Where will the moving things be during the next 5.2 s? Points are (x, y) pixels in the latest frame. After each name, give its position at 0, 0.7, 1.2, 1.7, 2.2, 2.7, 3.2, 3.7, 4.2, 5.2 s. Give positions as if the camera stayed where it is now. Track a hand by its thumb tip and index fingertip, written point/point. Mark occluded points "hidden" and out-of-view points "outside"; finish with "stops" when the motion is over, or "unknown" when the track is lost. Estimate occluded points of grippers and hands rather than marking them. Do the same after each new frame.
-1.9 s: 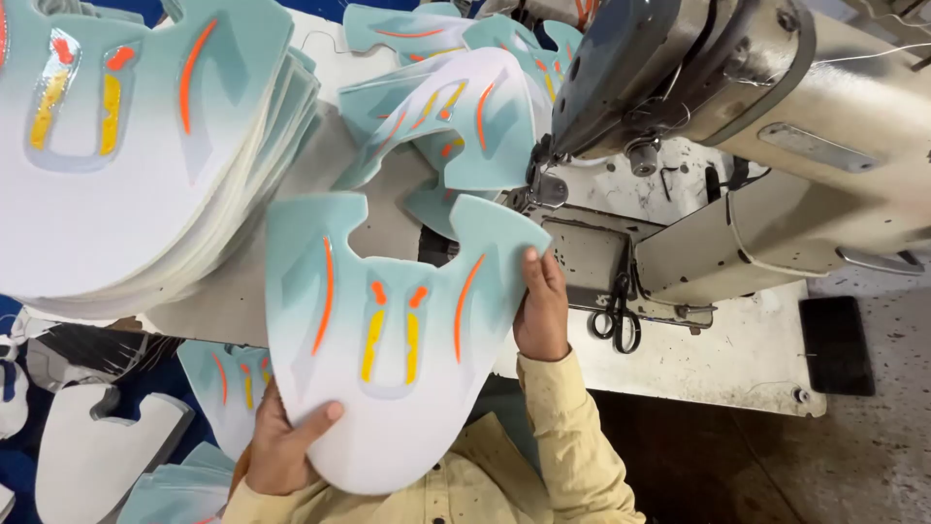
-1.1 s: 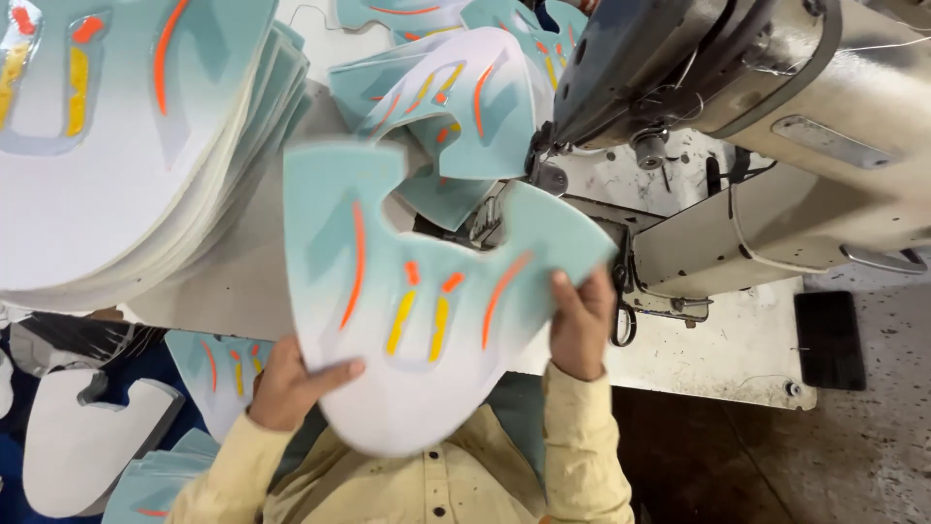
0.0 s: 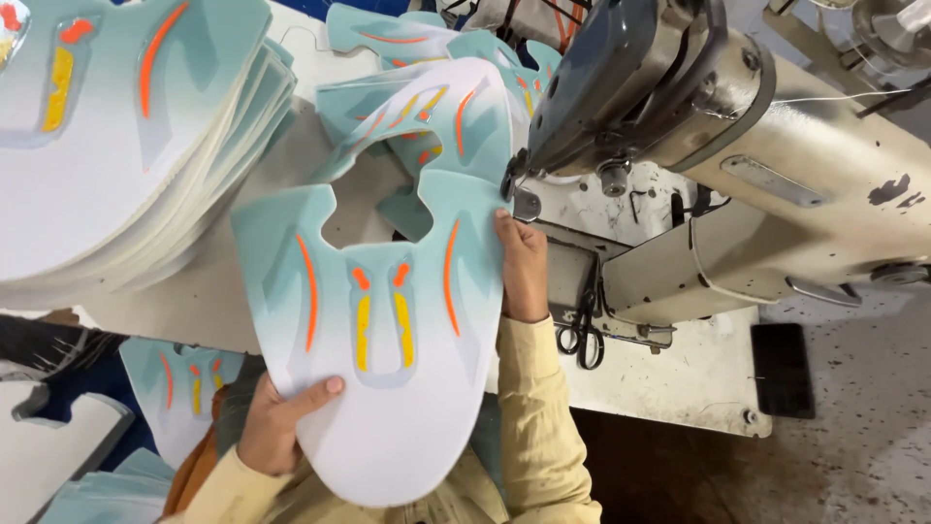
teal and white shoe upper: (381, 323) (393, 306) (393, 310) (390, 314) (398, 308) (392, 310) (388, 316) (384, 286) (399, 221) (425, 116)
teal and white shoe upper: (419, 108) (419, 108) (419, 108) (419, 108) (419, 108) (432, 31) (444, 49) stops
left hand: (334, 383)/(336, 348) (346, 368)/(346, 335) (349, 373)/(352, 348) (347, 375)/(347, 345) (352, 367)/(355, 343) (348, 367)/(348, 343) (338, 375)/(341, 351) (332, 337)/(330, 307) (348, 264)/(344, 238) (384, 155)/(375, 134)
right hand: (503, 211)/(493, 244) (711, 285)/(750, 275) (725, 286)/(774, 260) (706, 282)/(752, 276) (582, 189)/(621, 154) (490, 134)/(479, 107) (526, 140)/(513, 128) (492, 278)/(468, 285) (507, 229)/(491, 257) (505, 221)/(475, 231)

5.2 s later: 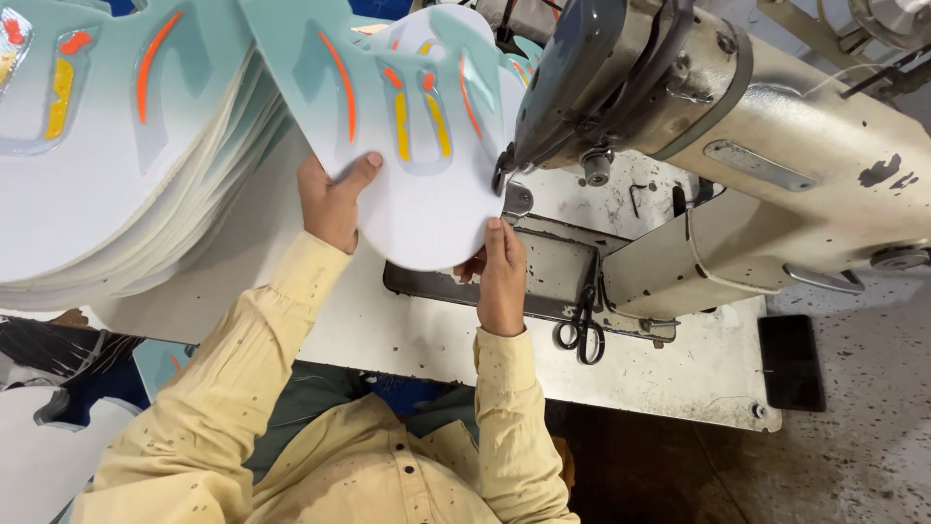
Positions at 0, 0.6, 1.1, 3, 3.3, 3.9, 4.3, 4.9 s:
teal and white shoe upper: (417, 119) (378, 113) (354, 158) (343, 217) (348, 222) stops
small gray metal bobbin cover: (518, 199) (518, 199) (518, 199) (518, 199) (518, 199) (547, 194) hidden hidden
left hand: (379, 158)/(370, 139) (384, 197)/(372, 190) (395, 263)/(394, 250) (363, 299)/(362, 302) (349, 286)/(333, 285) (341, 320)/(340, 333) stops

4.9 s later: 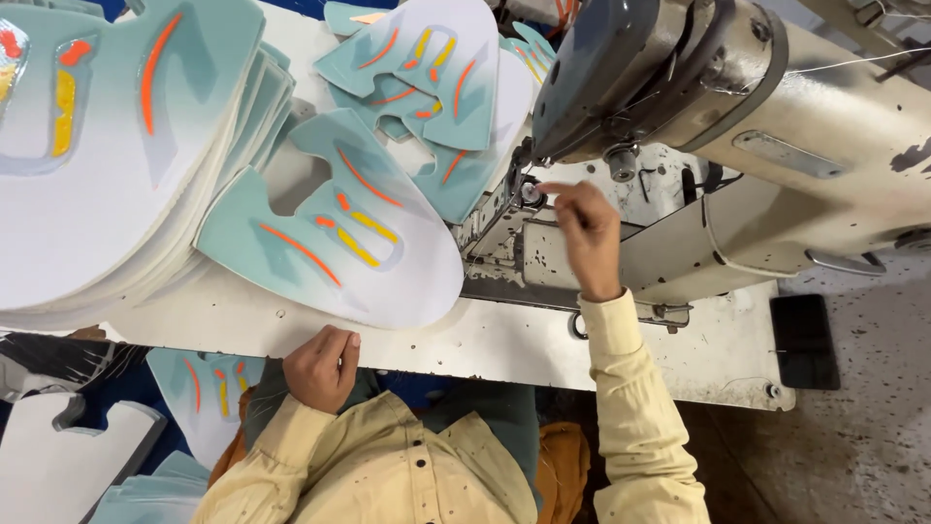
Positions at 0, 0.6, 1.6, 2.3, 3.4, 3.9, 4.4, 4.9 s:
small metal bobbin with white thread: (531, 192) (531, 188) (535, 190) (540, 177) (440, 323) (474, 307) (475, 312) (512, 312)
left hand: (354, 332)/(352, 340) (355, 331)/(352, 337) (358, 333)/(355, 338) (358, 333)/(356, 339) (447, 328)/(454, 320) (478, 316)/(485, 283) (473, 331)/(476, 272) (367, 279)/(380, 289)
right hand: (562, 200)/(554, 187) (531, 196)/(534, 182) (569, 209)/(568, 217) (599, 161)/(597, 167) (488, 313)/(483, 321) (519, 288)/(524, 278) (474, 324)/(481, 298) (514, 320)/(520, 299)

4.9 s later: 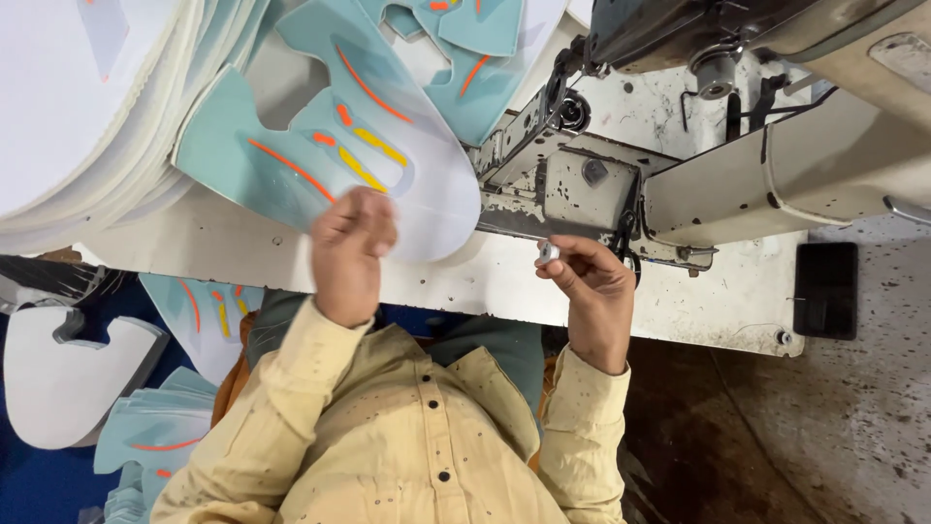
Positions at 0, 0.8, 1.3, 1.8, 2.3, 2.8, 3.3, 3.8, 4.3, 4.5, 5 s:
small metal bobbin with white thread: (547, 252) (550, 255) (569, 188) (539, 236) (530, 237) (534, 226) (581, 102) (574, 98) (575, 106) stops
left hand: (381, 206)/(396, 219) (452, 237)/(461, 248) (458, 295)/(475, 298) (473, 270)/(441, 209) (486, 247)/(493, 265) (461, 233)/(473, 249) (502, 280)/(507, 293) (506, 283)/(511, 295) (522, 306)/(527, 318) (540, 327)/(544, 327) (538, 225)/(549, 220)
right hand: (549, 261)/(556, 238) (547, 264)/(554, 242) (571, 201)/(572, 174) (531, 256)/(539, 224) (532, 253)/(533, 226) (534, 237)/(540, 214) (587, 118)/(593, 89) (611, 161)/(574, 99) (592, 125)/(585, 112) (589, 101)/(596, 97) (587, 256)/(565, 244)

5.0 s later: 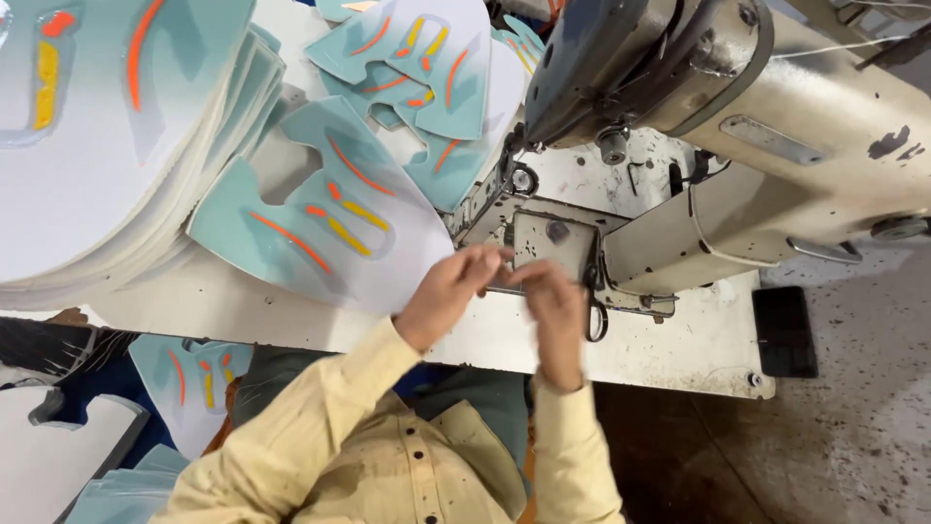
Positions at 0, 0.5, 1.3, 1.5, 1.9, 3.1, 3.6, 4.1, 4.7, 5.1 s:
black scissors: (594, 298) (595, 270) (528, 305) (514, 307) (550, 291) (572, 293) stops
small gray metal bobbin cover: (557, 231) (557, 231) (557, 231) (557, 231) (557, 231) (557, 231) (557, 231) (557, 222) (557, 179) (528, 177)
left hand: (494, 264)/(505, 260) (397, 322)/(408, 322) (392, 347)/(403, 351) (369, 352)/(381, 354) (378, 372)/(387, 376) unknown
right hand: (542, 290)/(521, 280) (586, 298)/(610, 269) (561, 345)/(536, 330) (554, 344)/(502, 331) (548, 330)/(534, 306) (541, 301)/(538, 287) (570, 254)/(567, 236) (558, 233)/(549, 214) (559, 176)/(563, 172) (541, 170)/(535, 161)

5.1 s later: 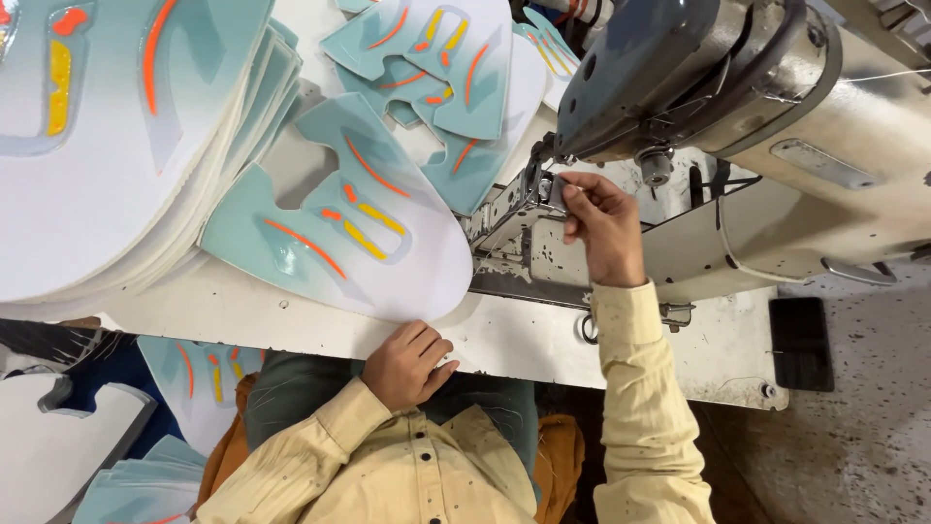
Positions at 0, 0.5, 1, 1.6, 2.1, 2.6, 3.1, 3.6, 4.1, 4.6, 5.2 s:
teal and white shoe upper: (359, 223) (359, 223) (359, 223) (376, 259) (371, 234) (393, 167) (395, 146) (403, 129) (398, 118) (393, 146) (409, 168)
left hand: (452, 362)/(447, 352) (455, 359)/(448, 348) (445, 368)/(438, 358) (390, 339)/(430, 345) (445, 351)/(446, 336) (468, 263)/(476, 256) (455, 239)/(463, 232) (451, 228)/(451, 214) (468, 220)/(472, 210) (485, 280)/(480, 255) (215, 263)/(169, 202)
right hand: (572, 186)/(566, 175) (562, 199)/(557, 179) (583, 205)/(571, 196) (527, 313)/(524, 325) (618, 261)/(603, 269) (598, 215)/(602, 212) (591, 228)/(593, 232) (609, 227)/(592, 236) (600, 187)/(590, 192) (507, 222)/(483, 225) (508, 253)/(493, 256)

